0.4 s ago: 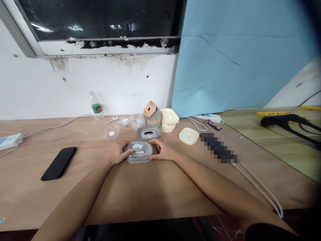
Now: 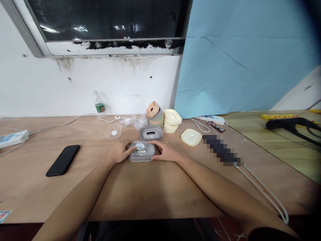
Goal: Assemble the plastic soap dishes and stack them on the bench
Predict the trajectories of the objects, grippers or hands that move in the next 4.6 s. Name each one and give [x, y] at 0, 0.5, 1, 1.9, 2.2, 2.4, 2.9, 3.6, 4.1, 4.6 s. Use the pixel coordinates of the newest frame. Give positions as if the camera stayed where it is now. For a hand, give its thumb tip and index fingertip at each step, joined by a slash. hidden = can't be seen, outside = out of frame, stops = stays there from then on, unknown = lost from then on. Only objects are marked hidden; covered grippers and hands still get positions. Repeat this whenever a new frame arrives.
grey soap dish with cream base: [142, 153] [142, 152] [131, 155] [118, 145] [105, 142] [92, 145] [88, 145] [91, 143] stops
clear lid with round sticker: [142, 148] [142, 148] [131, 150] [116, 140] [105, 138] [91, 140] [88, 141] [90, 139] stops
cream soap dish base: [191, 137] [191, 137] [191, 137] [191, 137] [191, 137] [191, 137] [191, 137] [191, 137] [191, 134] [170, 147]
clear lid with round sticker: [114, 132] [114, 132] [114, 132] [114, 132] [114, 132] [114, 132] [114, 132] [113, 133] [120, 139] [120, 137]
left hand: [135, 147]/[134, 145] [134, 145]/[136, 140] [130, 142]/[131, 140] [119, 136]/[116, 135] [104, 134]/[104, 133] [109, 133]/[107, 134] [106, 139]/[106, 132] [123, 142]/[123, 136] [131, 148]/[133, 144] [127, 144]/[130, 141]
right hand: [152, 160]/[149, 142] [152, 160]/[149, 142] [151, 156]/[147, 147] [153, 149]/[151, 147] [153, 150]/[151, 147] [153, 149]/[151, 147] [153, 149]/[151, 147] [163, 138]/[161, 139] [177, 133]/[180, 134] [164, 151]/[158, 150]

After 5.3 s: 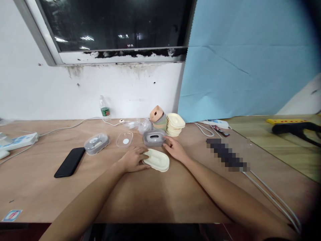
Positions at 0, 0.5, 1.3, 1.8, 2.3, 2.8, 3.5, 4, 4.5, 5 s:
grey slotted soap dish insert: [154, 137] [155, 135] [152, 154] [153, 158] stops
clear lid with round sticker: [125, 139] [125, 139] [125, 139] [125, 139] [125, 139] [126, 140] [147, 148] [150, 151] [151, 153] [152, 155]
left hand: [149, 168]/[150, 158] [143, 154]/[142, 141] [143, 150]/[142, 143] [146, 156]/[145, 153] [144, 155]/[144, 154] [130, 144]/[127, 138] [133, 139]/[139, 140] [140, 142]/[143, 141] [144, 146]/[147, 148] [146, 150]/[147, 144]
right hand: [164, 144]/[163, 138] [164, 145]/[164, 144] [163, 148]/[160, 143] [161, 149]/[157, 150] [159, 152]/[154, 151] [158, 150]/[154, 147] [160, 151]/[155, 149] [160, 154]/[164, 160] [161, 157]/[169, 155] [163, 156]/[171, 157]

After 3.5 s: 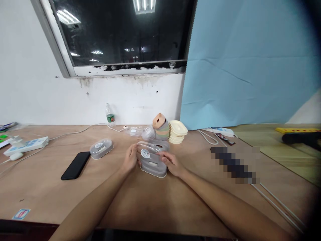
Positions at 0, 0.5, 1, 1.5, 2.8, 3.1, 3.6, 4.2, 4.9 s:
grey slotted soap dish insert: [153, 166] [153, 166] [154, 165] [155, 165] [103, 142] [102, 143] [105, 142] [100, 144] [100, 144]
clear lid with round sticker: [149, 153] [152, 157] [153, 159] [155, 160] [102, 138] [101, 139] [104, 138] [99, 140] [99, 140]
cream soap dish base: [179, 127] [179, 127] [179, 127] [179, 127] [179, 127] [179, 127] [179, 127] [179, 128] [152, 165]
left hand: [135, 144]/[141, 146] [143, 147]/[145, 147] [146, 151]/[149, 154] [149, 156]/[149, 150] [105, 144]/[96, 137] [103, 139]/[93, 138] [104, 137]/[99, 134] [140, 159]/[140, 155] [135, 153]/[137, 147]
right hand: [162, 157]/[157, 155] [162, 160]/[167, 166] [163, 163]/[171, 162] [165, 162]/[173, 163] [161, 159]/[164, 162] [161, 158]/[164, 162] [170, 147]/[170, 150] [178, 136]/[186, 129] [158, 187]/[150, 174]

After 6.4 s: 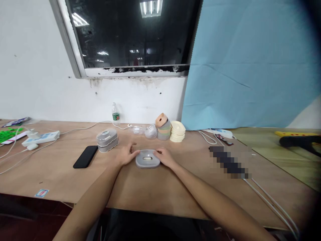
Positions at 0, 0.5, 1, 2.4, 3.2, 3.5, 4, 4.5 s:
grey slotted soap dish insert: [148, 159] [148, 157] [146, 153] [146, 155] [145, 152] [131, 136] [105, 133] [108, 133]
clear lid with round sticker: [151, 131] [151, 131] [150, 132] [145, 148] [145, 148] [131, 132] [104, 129] [106, 129]
left hand: [139, 151]/[138, 149] [141, 151]/[141, 153] [139, 149]/[140, 148] [139, 147]/[133, 156] [143, 160]/[141, 143] [129, 145]/[124, 131] [106, 137]/[91, 129] [115, 137]/[105, 129]
right hand: [154, 151]/[154, 153] [155, 146]/[154, 143] [151, 137]/[150, 131] [153, 147]/[160, 153] [153, 144]/[157, 153] [152, 145]/[156, 152] [152, 148]/[155, 151] [164, 138]/[163, 140]

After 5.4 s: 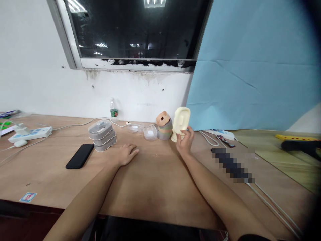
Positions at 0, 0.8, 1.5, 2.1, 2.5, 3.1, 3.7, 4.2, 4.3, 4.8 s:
cream soap dish base: [181, 120] [150, 157] [149, 160] [149, 160] hidden hidden hidden hidden hidden hidden
peach slotted soap dish insert: [163, 118] [162, 118] [145, 142] [150, 150] [150, 156] stops
clear lid with round sticker: [150, 132] [150, 132] [150, 132] [150, 132] [150, 132] [150, 132] [151, 133] [149, 133] [149, 135] [148, 147]
left hand: [137, 150]/[137, 146] [144, 156]/[143, 149] [140, 149]/[134, 135] [140, 146]/[138, 143] [142, 148]/[140, 151] [141, 149]/[141, 149] [138, 146]/[137, 147] [138, 146]/[134, 137] [138, 146]/[134, 134] [142, 150]/[140, 147]
right hand: [178, 135]/[179, 131] [161, 125]/[160, 123] [159, 140]/[158, 141] [161, 144]/[159, 142] [156, 146]/[158, 151] [155, 144]/[155, 143] [154, 140]/[153, 139] [156, 138]/[159, 136] [157, 141]/[160, 138] [158, 150]/[158, 152]

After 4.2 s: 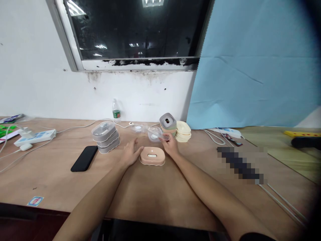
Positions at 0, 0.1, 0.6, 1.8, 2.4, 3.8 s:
peach slotted soap dish insert: [152, 156] [152, 156] [152, 156] [152, 156] [145, 147] [123, 146]
clear lid with round sticker: [153, 133] [153, 135] [153, 148] [153, 152] [145, 143] [124, 141]
cream soap dish base: [184, 127] [184, 127] [184, 127] [184, 127] [184, 127] [176, 126]
left hand: [142, 147]/[137, 138] [142, 146]/[137, 135] [146, 151]/[144, 148] [144, 150]/[138, 161] [145, 152]/[145, 145] [143, 149]/[140, 139]
right hand: [160, 139]/[163, 136] [162, 141]/[164, 138] [163, 151]/[163, 152] [159, 142]/[163, 150] [161, 141]/[162, 144] [177, 139]/[177, 135]

